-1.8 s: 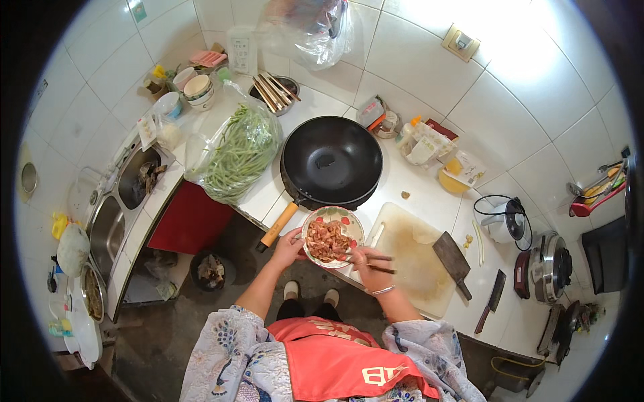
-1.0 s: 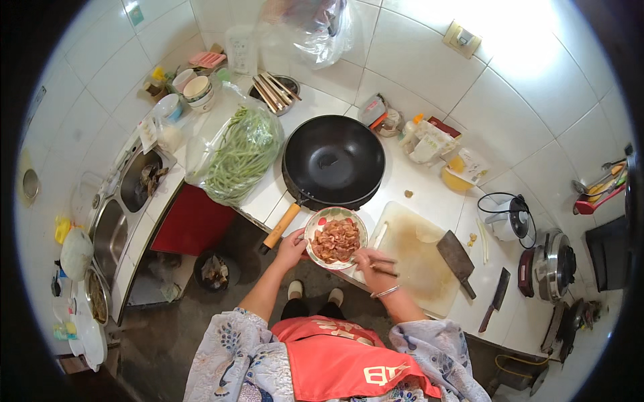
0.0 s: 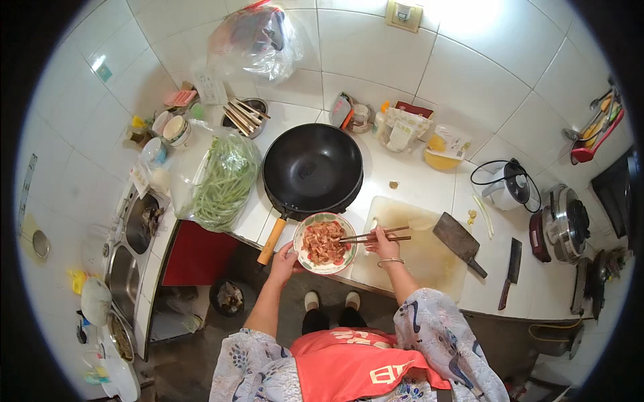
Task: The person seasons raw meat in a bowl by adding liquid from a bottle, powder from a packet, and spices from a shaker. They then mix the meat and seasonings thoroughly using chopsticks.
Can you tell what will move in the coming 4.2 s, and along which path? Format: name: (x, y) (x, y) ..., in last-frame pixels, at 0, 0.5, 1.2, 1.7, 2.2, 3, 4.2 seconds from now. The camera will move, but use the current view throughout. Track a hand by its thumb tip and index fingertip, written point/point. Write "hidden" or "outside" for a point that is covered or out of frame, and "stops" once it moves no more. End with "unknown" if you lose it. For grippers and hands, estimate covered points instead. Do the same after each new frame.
floral bowl of raw meat: (325, 243) (325, 243) (395, 244) (501, 259) (501, 247) (508, 245) (508, 245)
pair of dark chopsticks: (374, 236) (377, 236) (451, 262) (527, 282) (527, 263) (532, 259) (532, 259)
broad metal cleaver: (459, 240) (459, 240) (459, 240) (459, 240) (459, 240) (459, 240) (446, 248)
left hand: (297, 253)/(295, 241) (293, 252)/(294, 243) (361, 238)/(365, 229) (479, 247)/(482, 241) (486, 241)/(483, 236) (462, 245)/(458, 239) (345, 278)/(343, 265)
right hand: (376, 228)/(371, 232) (350, 247)/(345, 245) (413, 257)/(409, 255) (501, 278)/(499, 274) (503, 264)/(502, 260) (503, 276)/(502, 273) (450, 278)/(457, 271)

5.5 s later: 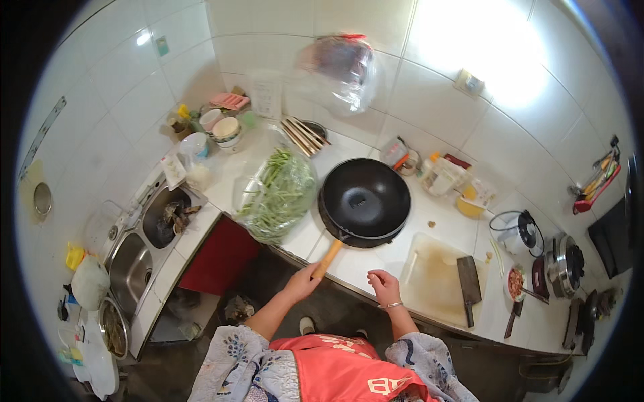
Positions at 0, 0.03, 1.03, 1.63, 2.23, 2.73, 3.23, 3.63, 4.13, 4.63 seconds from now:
clear plastic bag of green beans: (276, 192) (276, 192) (284, 200) (283, 192) (285, 200) (226, 225) (151, 265) (152, 267) (155, 271) (158, 269)
left hand: (317, 279)/(314, 261) (313, 276)/(311, 260) (274, 255)/(270, 244) (270, 223)/(245, 225) (246, 229)/(249, 225) (175, 250)/(178, 245) (124, 296)/(125, 293) (119, 301)/(119, 300) (126, 298)/(126, 296) (126, 305)/(126, 303)
right hand: (372, 276)/(370, 274) (368, 270)/(366, 268) (318, 184)/(328, 186) (306, 162)/(313, 132) (314, 160)/(315, 164) (251, 147)/(247, 153) (148, 209)/(150, 215) (154, 221)/(164, 215) (168, 229)/(171, 231) (170, 213)/(167, 217)

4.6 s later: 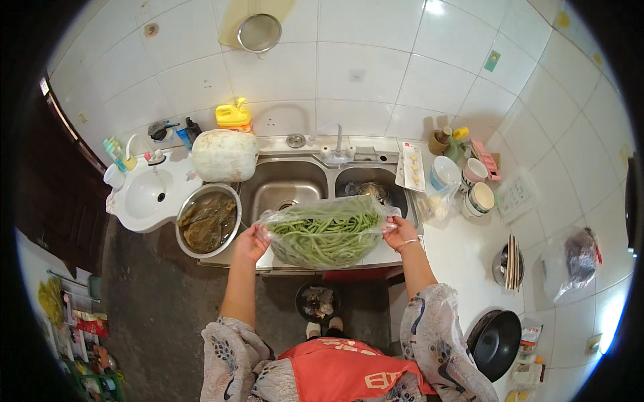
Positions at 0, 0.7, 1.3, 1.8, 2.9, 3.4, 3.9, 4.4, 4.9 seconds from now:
clear plastic bag of green beans: (323, 234) (325, 239) (364, 274) (459, 300) (457, 297) (465, 297) stops
left hand: (252, 225)/(255, 225) (268, 228)/(269, 227) (311, 227)/(312, 232) (439, 234)/(439, 238) (441, 243)/(443, 251) (454, 238)/(453, 234) (445, 320)/(453, 314) (435, 331)/(452, 321) (433, 323)/(452, 308)
right hand: (393, 215)/(387, 214) (394, 217)/(390, 215) (439, 271)/(437, 273) (488, 331)/(487, 330) (492, 322)/(492, 316) (486, 335)/(485, 333) (487, 325)/(485, 324) (484, 322)/(489, 318) (480, 324)/(497, 332)

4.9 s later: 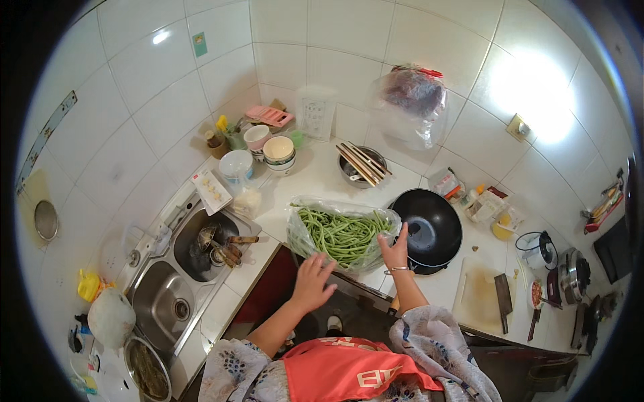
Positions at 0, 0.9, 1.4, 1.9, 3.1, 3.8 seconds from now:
clear plastic bag of green beans: (342, 235) (349, 233) (359, 232) stops
left hand: (340, 283)/(340, 260) (308, 230)/(297, 219) (315, 254)/(299, 242) (301, 221)/(287, 217) (222, 204)/(222, 206) (267, 203)/(267, 203)
right hand: (392, 238)/(418, 226) (385, 257)/(397, 243) (395, 264)/(405, 251) (411, 234)/(420, 232) (427, 220)/(433, 206) (415, 230)/(427, 222)

